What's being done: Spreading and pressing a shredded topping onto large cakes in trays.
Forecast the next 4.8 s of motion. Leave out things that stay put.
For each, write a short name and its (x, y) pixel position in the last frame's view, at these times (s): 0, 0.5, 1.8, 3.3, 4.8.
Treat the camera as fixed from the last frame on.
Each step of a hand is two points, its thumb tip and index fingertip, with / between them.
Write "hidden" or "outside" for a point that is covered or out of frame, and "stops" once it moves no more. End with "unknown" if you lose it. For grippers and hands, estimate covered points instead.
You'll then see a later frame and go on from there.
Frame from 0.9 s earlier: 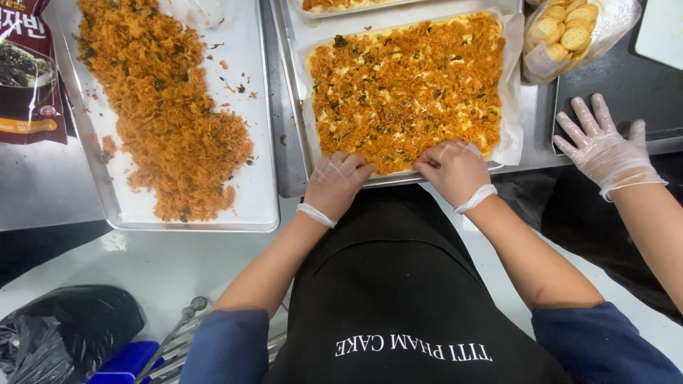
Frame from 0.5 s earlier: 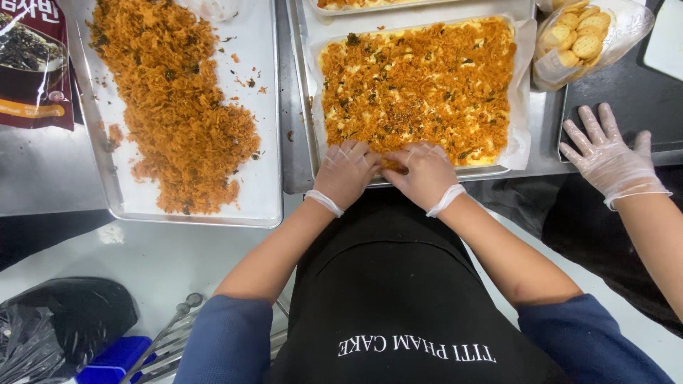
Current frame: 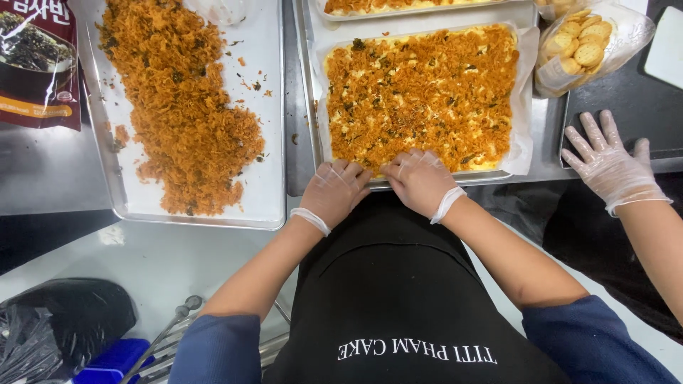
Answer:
left hand: (363, 190)/(366, 173) (394, 180)/(396, 155) (471, 150)/(477, 104) (460, 119)/(484, 97) (410, 131)/(408, 96)
right hand: (389, 180)/(384, 172) (465, 168)/(470, 157) (496, 126)/(503, 111) (488, 126)/(492, 127) (447, 89)/(452, 73)

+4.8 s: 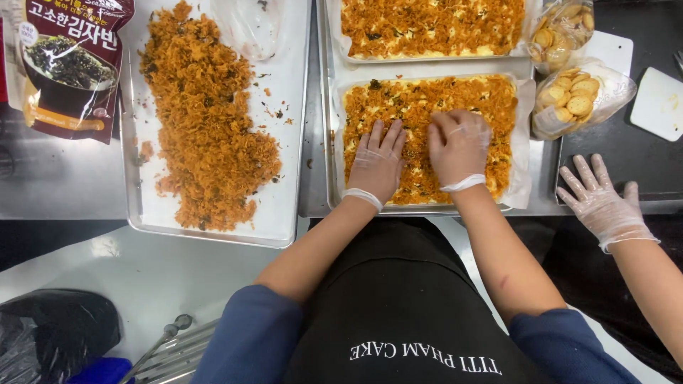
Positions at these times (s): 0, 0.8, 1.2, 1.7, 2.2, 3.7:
left hand: (402, 161)/(401, 130) (371, 160)/(363, 130) (380, 145)/(369, 117) (324, 172)/(319, 153) (361, 175)/(359, 147) (404, 196)/(409, 185)
right hand: (435, 126)/(439, 113) (392, 119)/(395, 103) (386, 92)/(389, 89) (358, 117)/(355, 109) (481, 172)/(480, 162) (427, 191)/(430, 185)

